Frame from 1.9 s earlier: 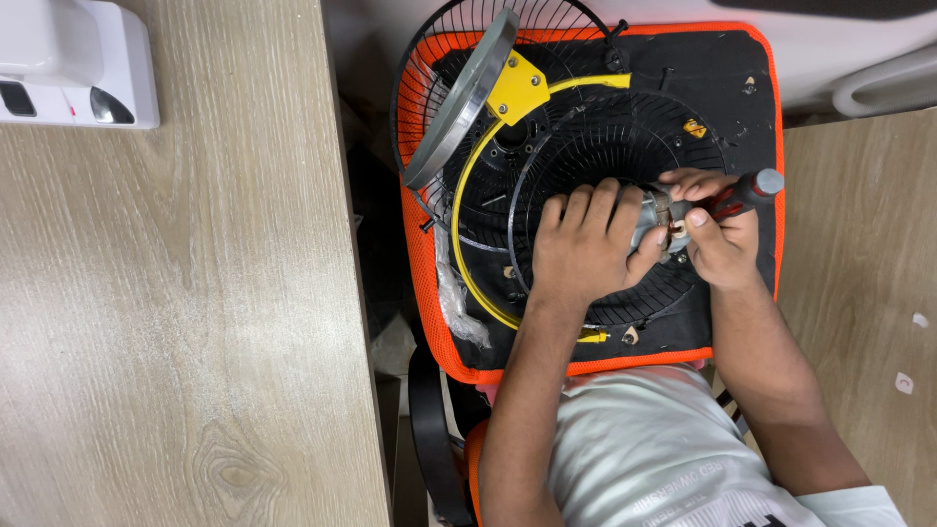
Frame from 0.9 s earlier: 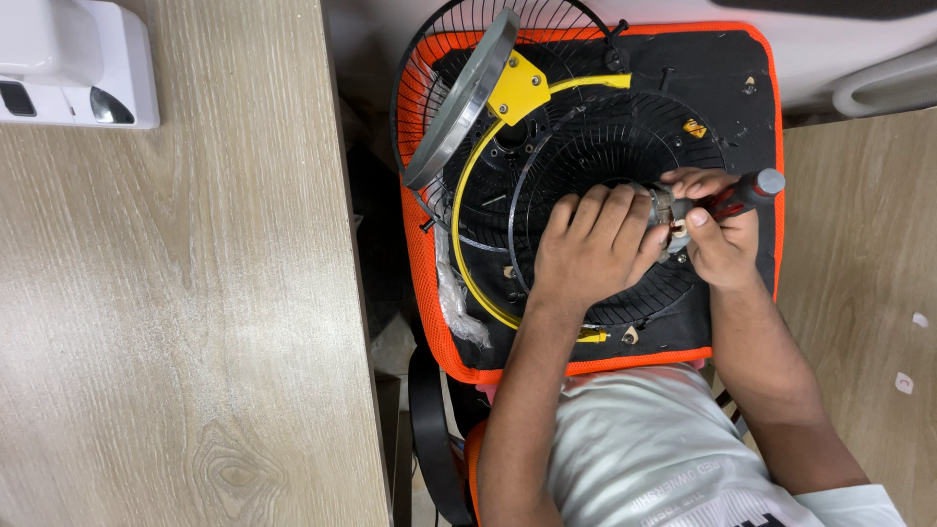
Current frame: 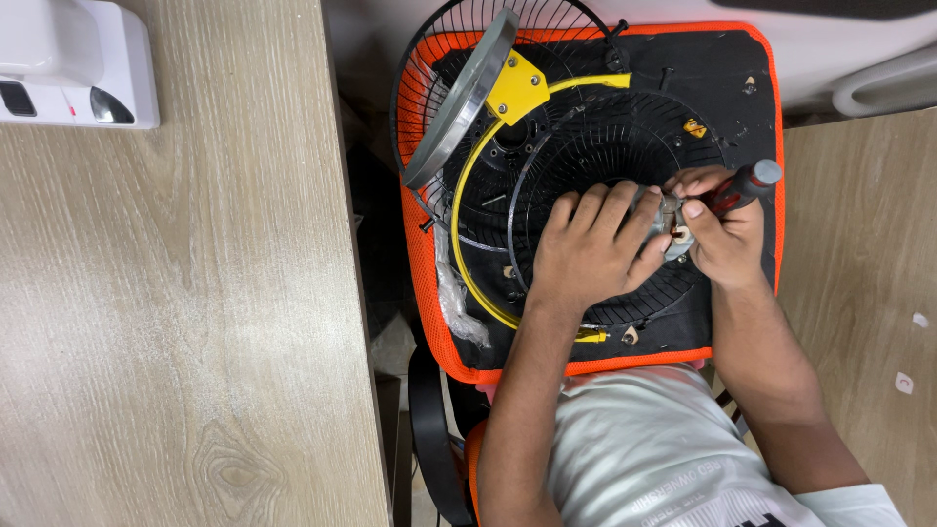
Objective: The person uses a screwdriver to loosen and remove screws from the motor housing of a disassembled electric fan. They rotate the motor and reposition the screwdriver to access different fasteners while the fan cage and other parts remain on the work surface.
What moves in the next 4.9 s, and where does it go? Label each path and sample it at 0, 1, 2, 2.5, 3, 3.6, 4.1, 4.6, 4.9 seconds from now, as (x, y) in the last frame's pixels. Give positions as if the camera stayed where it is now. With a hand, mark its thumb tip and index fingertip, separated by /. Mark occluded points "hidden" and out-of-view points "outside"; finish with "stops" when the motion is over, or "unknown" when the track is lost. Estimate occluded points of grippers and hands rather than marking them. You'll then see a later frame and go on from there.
red and black screwdriver: (729, 195) (747, 199) (718, 163) (719, 181) (701, 194) (713, 172) (700, 191) (702, 159) (780, 157)
silver metal fan motor: (659, 224) (659, 225) (655, 228) (655, 228) (650, 218) (656, 212) (649, 196) (649, 187) (653, 201)
left hand: (667, 234)/(647, 193) (669, 236)/(645, 190) (660, 234)/(639, 192) (658, 235)/(640, 193) (655, 230)/(635, 192) (685, 250)/(671, 200) (666, 225)/(635, 170) (651, 225)/(644, 158) (643, 230)/(655, 176)
right hand: (689, 204)/(693, 192) (703, 194)/(723, 191) (676, 175)/(688, 157) (691, 197)/(685, 177) (662, 250)/(677, 183) (704, 202)/(683, 175) (667, 242)/(681, 168) (695, 206)/(691, 161) (775, 174)/(763, 145)

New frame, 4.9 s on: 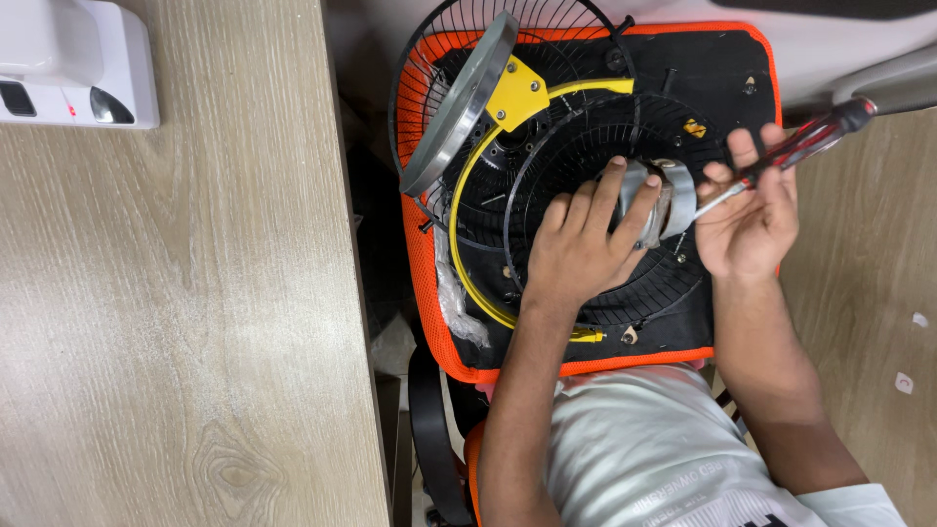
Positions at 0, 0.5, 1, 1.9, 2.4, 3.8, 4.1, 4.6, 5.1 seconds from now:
red and black screwdriver: (779, 157) (766, 162) (789, 164) (786, 166) (791, 166) (777, 169) (775, 169) (784, 180) (779, 174)
left hand: (642, 230)/(655, 176) (674, 240)/(649, 194) (665, 215)/(641, 194) (669, 198)/(647, 195) (667, 201)/(647, 192) (648, 219)/(642, 191) (648, 223)/(640, 195) (645, 219)/(638, 193) (643, 224)/(641, 205)
right hand: (774, 173)/(762, 144) (796, 168)/(760, 154) (776, 170)/(788, 138) (776, 181)/(769, 150) (777, 177)/(779, 147) (759, 175)/(761, 154) (756, 176)/(754, 161) (777, 184)/(763, 182) (793, 180)/(772, 170)

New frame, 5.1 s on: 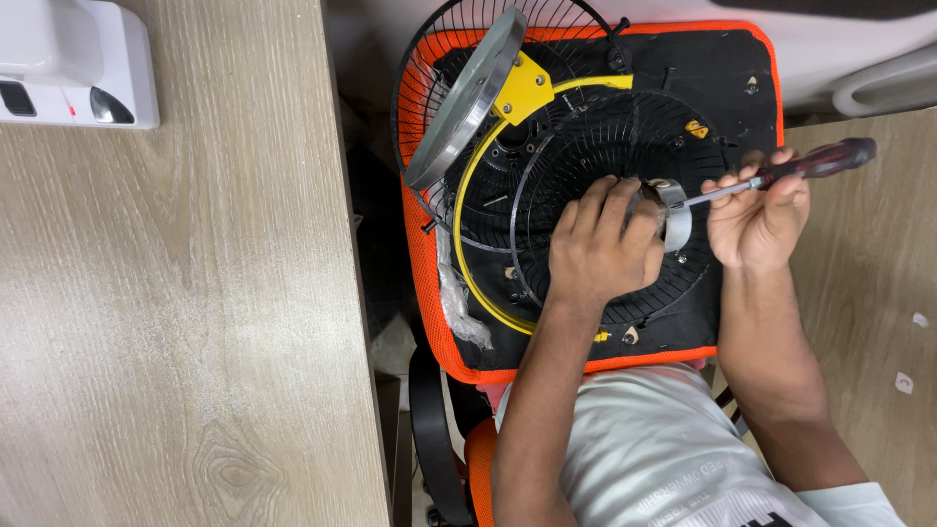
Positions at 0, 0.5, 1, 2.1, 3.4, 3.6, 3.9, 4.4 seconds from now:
red and black screwdriver: (779, 174) (766, 168) (777, 162) (764, 165) (722, 215) (722, 213) (718, 224) (718, 222)
left hand: (643, 224)/(641, 205) (647, 212)/(642, 192) (649, 212)/(636, 184) (649, 214)/(638, 187) (663, 207)/(639, 191) (661, 206)/(636, 185) stops
right hand: (792, 180)/(772, 170) (777, 177)/(779, 163) (793, 164)/(786, 149) (794, 166)/(778, 152) (670, 226)/(695, 201) (668, 230)/(695, 201) (665, 229)/(696, 209) (663, 225)/(696, 210)

